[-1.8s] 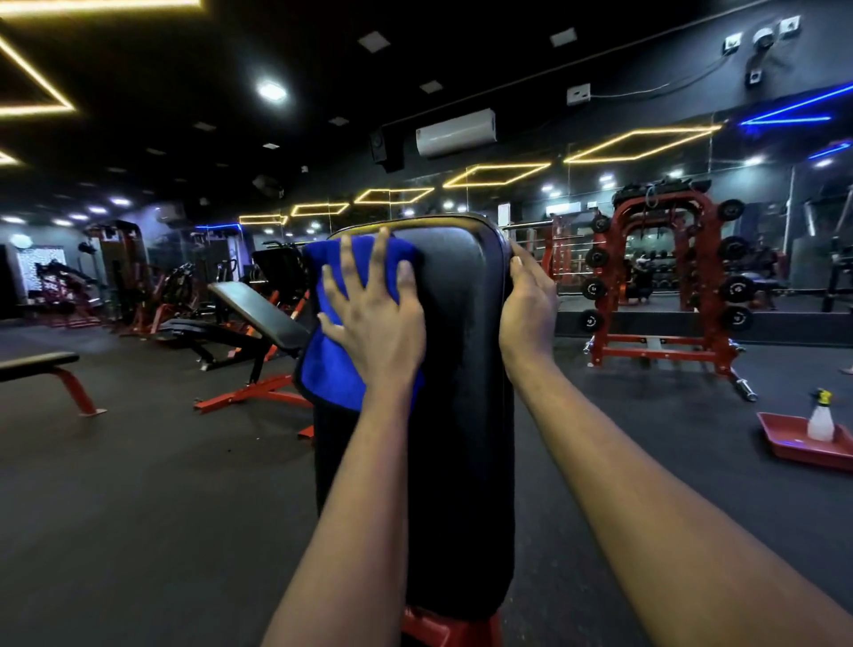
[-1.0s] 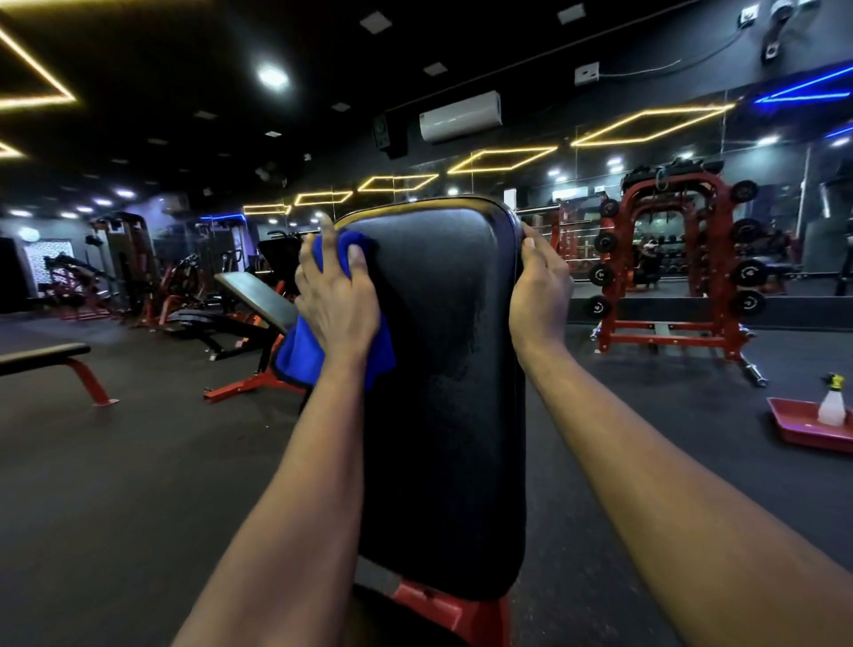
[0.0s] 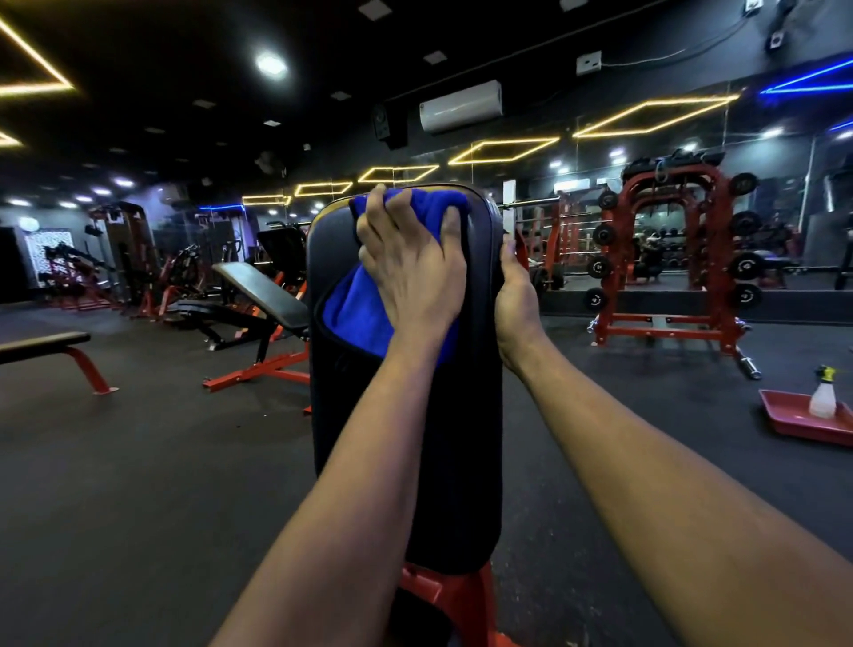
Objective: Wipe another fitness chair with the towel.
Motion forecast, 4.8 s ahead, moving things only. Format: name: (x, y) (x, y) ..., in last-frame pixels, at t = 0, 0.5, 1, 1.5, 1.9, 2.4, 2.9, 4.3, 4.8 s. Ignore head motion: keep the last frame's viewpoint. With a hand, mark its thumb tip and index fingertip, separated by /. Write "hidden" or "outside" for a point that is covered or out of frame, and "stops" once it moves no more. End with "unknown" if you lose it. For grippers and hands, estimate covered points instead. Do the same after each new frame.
blue microfiber towel: (392, 273) (412, 265) (417, 290) (418, 352) (421, 364) (394, 369) (366, 358) (320, 363) (307, 425)
left hand: (449, 215)/(413, 203) (479, 210)/(445, 177) (493, 239)/(464, 189) (485, 295)/(418, 254) (486, 332)/(447, 275) (450, 334)/(407, 288) (414, 307)/(375, 272) (358, 305)/(332, 273) (303, 353)/(285, 326)
right hand: (501, 244)/(471, 243) (503, 268)/(467, 263) (503, 275)/(463, 279) (491, 191)/(464, 185) (497, 195)/(466, 183) (497, 200)/(468, 186) (500, 202)/(472, 192) (507, 273)/(480, 279) (508, 273)/(483, 305)

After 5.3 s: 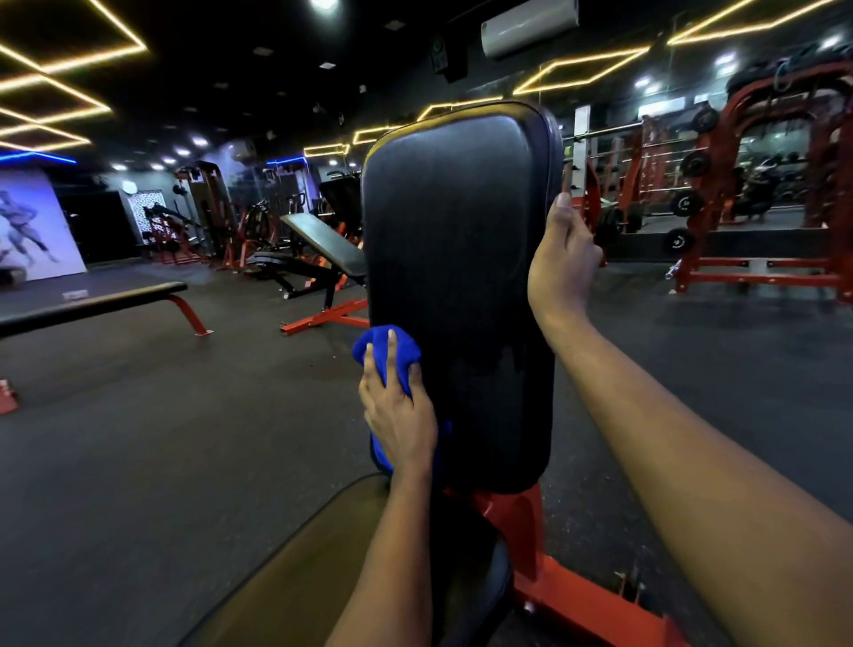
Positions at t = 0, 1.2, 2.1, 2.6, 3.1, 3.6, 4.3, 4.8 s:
blue microfiber towel: (391, 380) (462, 284) (488, 437) (488, 452) (424, 448) (451, 465) (462, 471) (393, 330)
left hand: (415, 367)/(392, 337) (526, 237)/(496, 196) (532, 423)/(507, 374) (529, 408)/(488, 380) (397, 405)/(371, 396) (438, 418)/(408, 407) (465, 430)/(432, 414) (410, 280)/(394, 258)
right hand: (567, 200)/(532, 226) (552, 205)/(548, 209) (558, 211)/(552, 216) (562, 224)/(543, 227) (564, 218)/(552, 218) (568, 210)/(558, 216) (563, 254)/(540, 268) (563, 256)/(523, 293)

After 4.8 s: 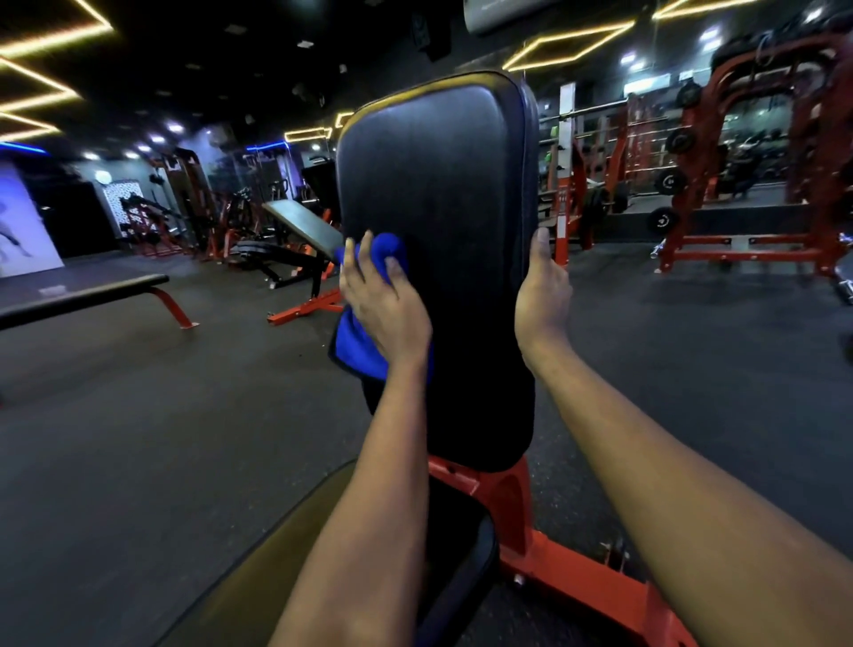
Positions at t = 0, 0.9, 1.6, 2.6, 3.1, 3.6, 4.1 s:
blue microfiber towel: (373, 313) (453, 265) (447, 161) (455, 66) (339, 139) (342, 156) (349, 305)
left hand: (389, 262)/(372, 240) (518, 214)/(487, 166) (541, 109)/(508, 55) (567, 37)/(560, 39) (369, 76)/(363, 76) (371, 92)/(366, 86) (337, 248)/(341, 249)
right hand: (542, 233)/(502, 271) (542, 216)/(512, 239) (523, 221)/(493, 246) (550, 161)/(520, 180) (551, 162)/(515, 187) (548, 159)/(506, 197) (554, 161)/(529, 174)

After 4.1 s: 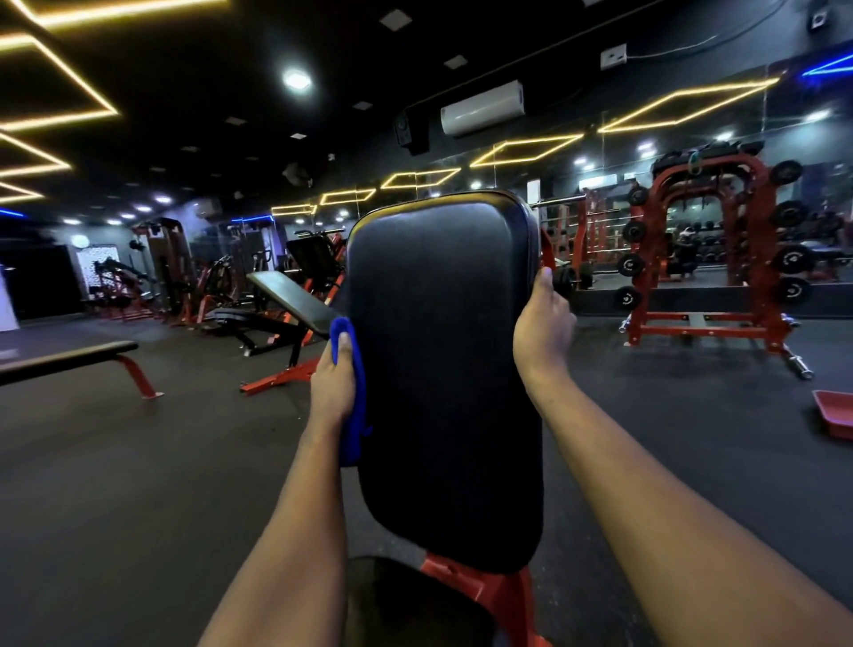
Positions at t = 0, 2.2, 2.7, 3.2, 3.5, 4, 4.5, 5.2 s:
blue microfiber towel: (350, 391) (361, 529) (410, 558) (473, 595) (428, 522) (401, 478) (612, 196) (509, 286)
left hand: (344, 335)/(344, 333) (365, 492)/(352, 498) unknown
right hand: (555, 268)/(528, 274) (548, 274)/(513, 301) (553, 273)/(519, 282) (547, 269)/(523, 276) (541, 303)/(529, 314) (364, 466)/(406, 417) (619, 130)/(623, 134) (490, 261)/(512, 205)

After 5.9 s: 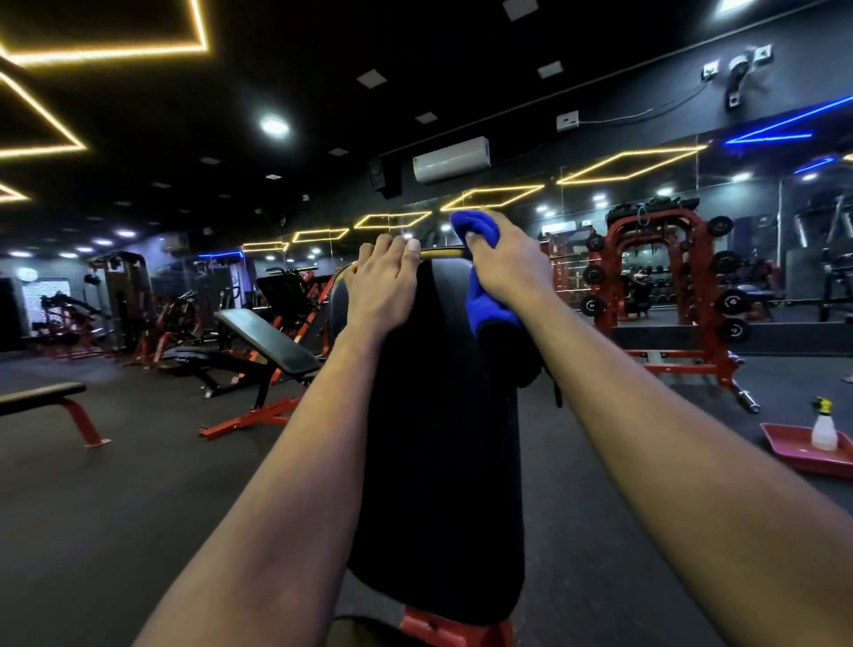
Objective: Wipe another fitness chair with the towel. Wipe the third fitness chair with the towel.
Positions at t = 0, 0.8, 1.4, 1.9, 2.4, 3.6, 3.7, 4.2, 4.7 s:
blue microfiber towel: (493, 293) (493, 490) (494, 536) (485, 573) (476, 609) (436, 269) (459, 264) (399, 132) (543, 96)
left hand: (410, 242)/(415, 247) (346, 441)/(327, 430) (334, 458)/(339, 457) (338, 448)/(339, 452) (337, 459)/(333, 456) (307, 237)/(349, 286) (307, 221)/(350, 278) (306, 175)/(324, 151) (466, 99)/(458, 89)
right hand: (476, 232)/(485, 210) (494, 431)/(542, 384) (487, 531)/(521, 462) unknown

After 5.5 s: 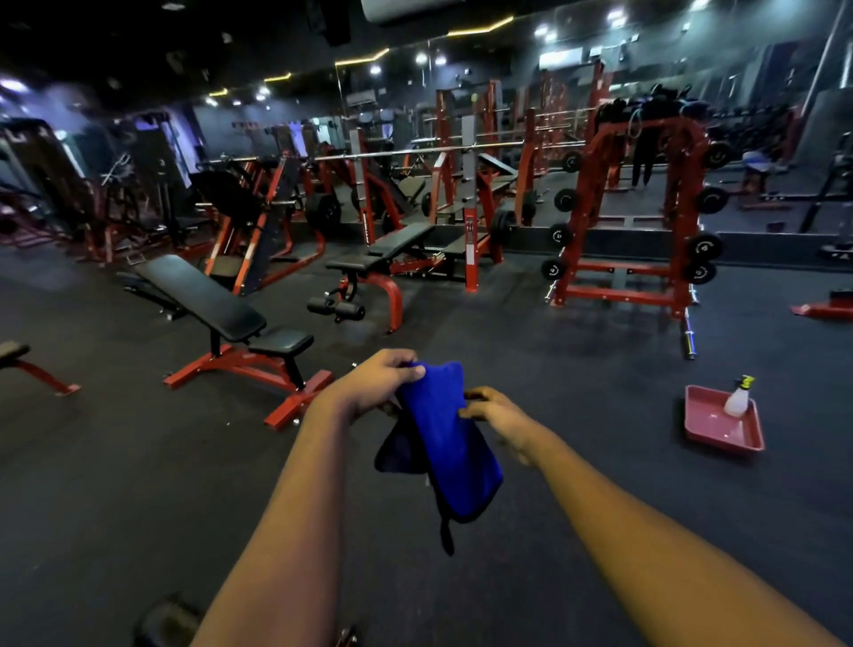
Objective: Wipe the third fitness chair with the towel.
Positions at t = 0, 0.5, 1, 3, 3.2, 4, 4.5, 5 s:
blue microfiber towel: (445, 440) (443, 347) (478, 294) (443, 256) (442, 253) (440, 252) (442, 230) (407, 251)
left hand: (423, 372)/(417, 382) (414, 338)/(443, 312) (456, 283)/(446, 275) (403, 243)/(398, 247) (396, 248)/(394, 247) (396, 228)/(386, 238) (426, 212)/(430, 216) (383, 256)/(385, 251)
right hand: (459, 417)/(459, 402) (446, 332)/(453, 320) (506, 283)/(514, 279) (490, 232)/(495, 237) (493, 232)/(497, 237) (477, 226)/(481, 229) (440, 224)/(437, 217) (413, 236)/(402, 232)

